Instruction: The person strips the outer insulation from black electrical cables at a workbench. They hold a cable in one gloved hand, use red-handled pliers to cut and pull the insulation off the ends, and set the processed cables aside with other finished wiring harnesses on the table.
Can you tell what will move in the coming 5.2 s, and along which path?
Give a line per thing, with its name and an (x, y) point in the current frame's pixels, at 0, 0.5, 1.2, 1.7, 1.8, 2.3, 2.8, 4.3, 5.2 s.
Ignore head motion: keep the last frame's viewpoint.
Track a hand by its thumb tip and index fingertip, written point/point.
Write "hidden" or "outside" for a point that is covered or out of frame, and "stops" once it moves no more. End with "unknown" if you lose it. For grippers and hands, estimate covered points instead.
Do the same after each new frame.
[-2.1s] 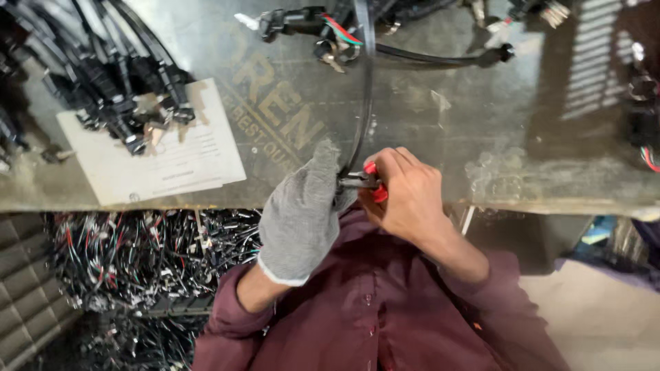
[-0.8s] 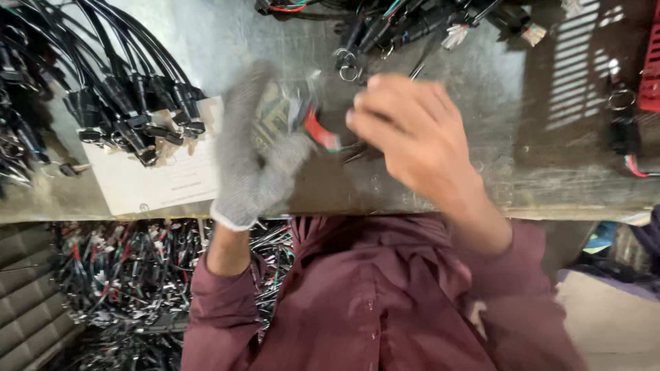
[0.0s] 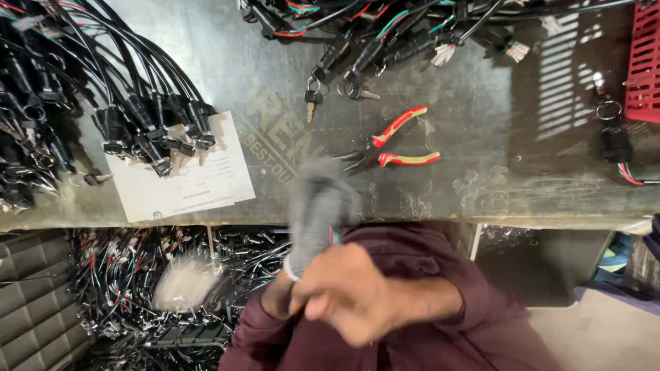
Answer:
red and yellow pliers: (390, 145) (390, 145) (390, 145) (390, 145) (390, 145) (390, 145) (390, 145) (383, 182) (384, 198)
black cable with key switch: (333, 237) (309, 200) (375, 170) (302, 195) (288, 186) (294, 142) (288, 170) (410, 146) (407, 134)
left hand: (343, 206)/(345, 183) (312, 214)/(320, 188) (348, 206)/(364, 201) (357, 201)/(355, 172) (358, 201)/(339, 161) (364, 207)/(356, 181) (368, 222)/(367, 209) (370, 229)/(352, 167) (358, 219)/(342, 179)
right hand: (316, 299)/(310, 297) (350, 223)/(369, 208) (461, 94)/(431, 98) (370, 208)/(366, 166) (375, 203)/(369, 169) (371, 193)/(367, 174) (364, 219)/(361, 209) (383, 183)/(376, 164) (374, 203)/(392, 188)

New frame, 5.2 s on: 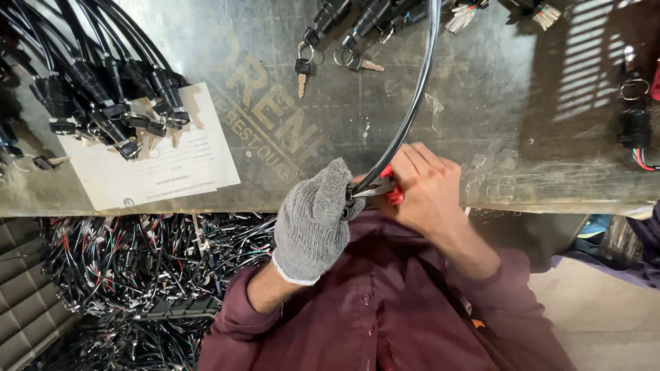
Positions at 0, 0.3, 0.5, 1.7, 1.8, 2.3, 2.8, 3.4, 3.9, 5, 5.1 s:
red and yellow pliers: (386, 185) (385, 186) (377, 192) (408, 124) stops
black cable with key switch: hidden hidden hidden (280, 13) (325, 95) (309, 140) (298, 172) (436, 230) (291, 180) (254, 163) (255, 158)
left hand: (354, 205)/(339, 165) (344, 193)/(339, 156) (350, 201)/(339, 150) (289, 74)/(239, 11) (323, 120)/(302, 78) (348, 177)/(368, 167) (305, 187)/(308, 176) (405, 245)/(408, 222) (343, 172)/(337, 151) (346, 180)/(332, 142) (349, 183)/(336, 144)
right hand: (371, 186)/(391, 171) (372, 193)/(388, 177) (362, 201)/(381, 180) outside (395, 74)/(383, 72) (336, 206)/(331, 213) (350, 204)/(361, 176) outside/(564, 218) (361, 183)/(363, 154) (363, 182)/(358, 155) (361, 180)/(356, 158)

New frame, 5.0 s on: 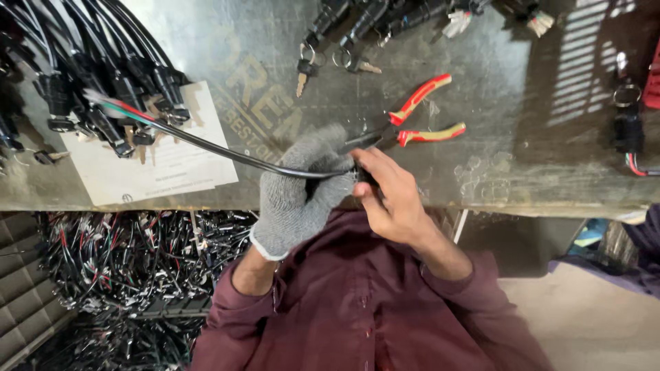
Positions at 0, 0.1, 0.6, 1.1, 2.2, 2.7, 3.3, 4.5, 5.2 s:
red and yellow pliers: (406, 125) (406, 125) (406, 125) (406, 125) (406, 125) (416, 125) (371, 180) (378, 191) (383, 200)
black cable with key switch: (253, 162) (254, 157) (285, 156) (366, 87) (381, 158) (350, 107) (412, 128) (388, 112) (417, 172)
left hand: (343, 180)/(330, 142) (346, 182)/(334, 145) (356, 212)/(364, 186) (368, 182)/(373, 146) (336, 190)/(343, 166) (316, 181)/(326, 161) (331, 212)/(336, 182) (340, 202)/(332, 168) (357, 238)/(364, 175)
right hand: (360, 183)/(355, 156) (358, 181)/(353, 158) (358, 203)/(340, 192) (369, 176)/(375, 169) (359, 179)/(354, 168) (416, 152)/(415, 115) (351, 171)/(371, 164) (372, 198)/(381, 179) (339, 193)/(366, 179)

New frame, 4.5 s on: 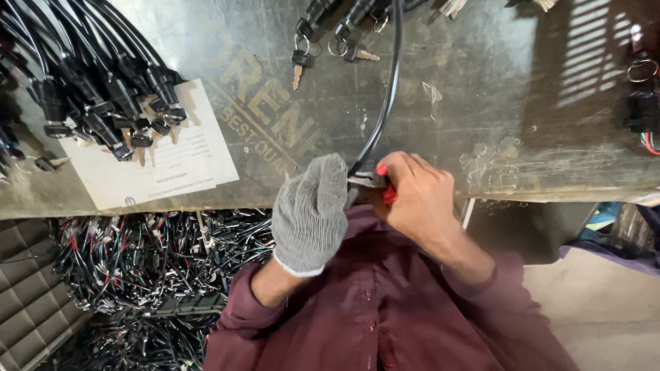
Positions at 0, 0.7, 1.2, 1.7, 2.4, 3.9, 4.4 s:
red and yellow pliers: (382, 183) (387, 192) (392, 109) (405, 101) stops
black cable with key switch: (389, 101) (421, 163) (85, 101) hidden hidden hidden hidden
black cable with key switch: hidden hidden hidden hidden (414, 93) (371, 169) (358, 190)
left hand: (343, 196)/(333, 162) (362, 232)/(366, 168) (142, 135)/(26, 102) (351, 138)/(335, 79) (345, 114)/(301, 61) (358, 230)/(373, 204) (367, 187)/(377, 164)
right hand: (376, 191)/(384, 171) (342, 187)/(369, 172) (390, 89)/(401, 40) outside (495, 151)/(503, 141) (389, 133)/(405, 133) (329, 249)/(332, 248)

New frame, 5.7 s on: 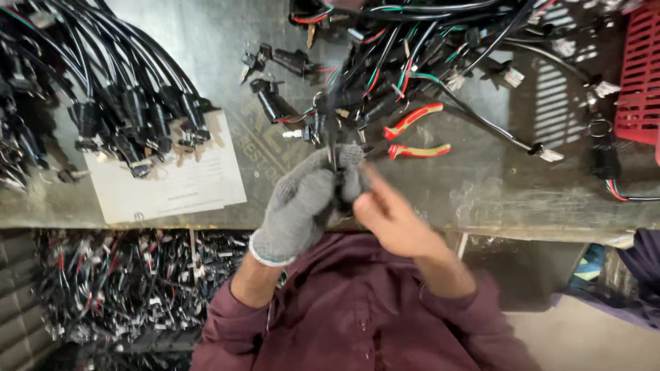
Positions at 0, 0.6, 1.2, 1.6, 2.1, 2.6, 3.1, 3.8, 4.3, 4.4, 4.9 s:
red and yellow pliers: (402, 139) (402, 139) (402, 139) (402, 139) (402, 139) (397, 141) (380, 194) (376, 203) (371, 215) (372, 209) (369, 206)
black cable with key switch: (332, 139) (259, 190) (306, 97) (290, 138) (304, 154) (327, 123) (428, 126) (381, 120) (406, 126) (403, 124) (410, 132)
left hand: (336, 187)/(346, 161) (354, 213)/(336, 172) (363, 206)/(350, 175) (372, 216)/(374, 177) (356, 213)/(361, 206) (322, 182)/(333, 165) (347, 227)/(343, 187) (351, 226)/(335, 179) (337, 216)/(335, 178) (344, 227)/(339, 177) (335, 236)/(341, 184)
right hand: (370, 196)/(363, 171) (362, 208)/(365, 182) (371, 178)/(362, 164) (367, 207)/(353, 194) (358, 221)/(340, 197) (379, 170)/(403, 127) (369, 195)/(375, 185) (364, 207)/(375, 194) (355, 220)/(371, 200) (358, 210)/(374, 198) (351, 218)/(373, 194)

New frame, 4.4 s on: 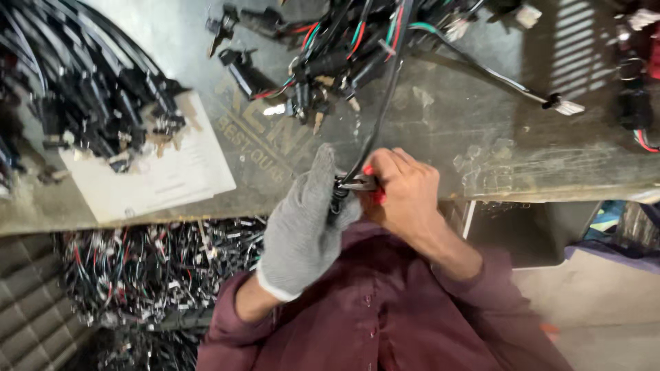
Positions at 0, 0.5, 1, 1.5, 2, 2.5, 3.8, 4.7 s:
red and yellow pliers: (371, 184) (367, 182) (395, 120) stops
black cable with key switch: (390, 93) (400, 102) (122, 39) stops
black cable with key switch: (278, 91) (278, 91) (282, 85) (284, 164) (294, 215) (379, 198) (264, 188) (252, 126)
left hand: (342, 207)/(330, 155) (333, 217)/(334, 161) (256, 115)/(238, 82) (266, 212)/(266, 194) (291, 191)/(308, 163) (413, 251)/(428, 243) (343, 191)/(307, 140) (336, 174)/(324, 126)
right hand: (357, 185)/(373, 171) (350, 194)/(371, 167) (334, 130)/(335, 82) (319, 165)/(312, 134) (325, 236)/(329, 223) (497, 252)/(407, 236) (354, 180)/(347, 161) (350, 173)/(349, 147)

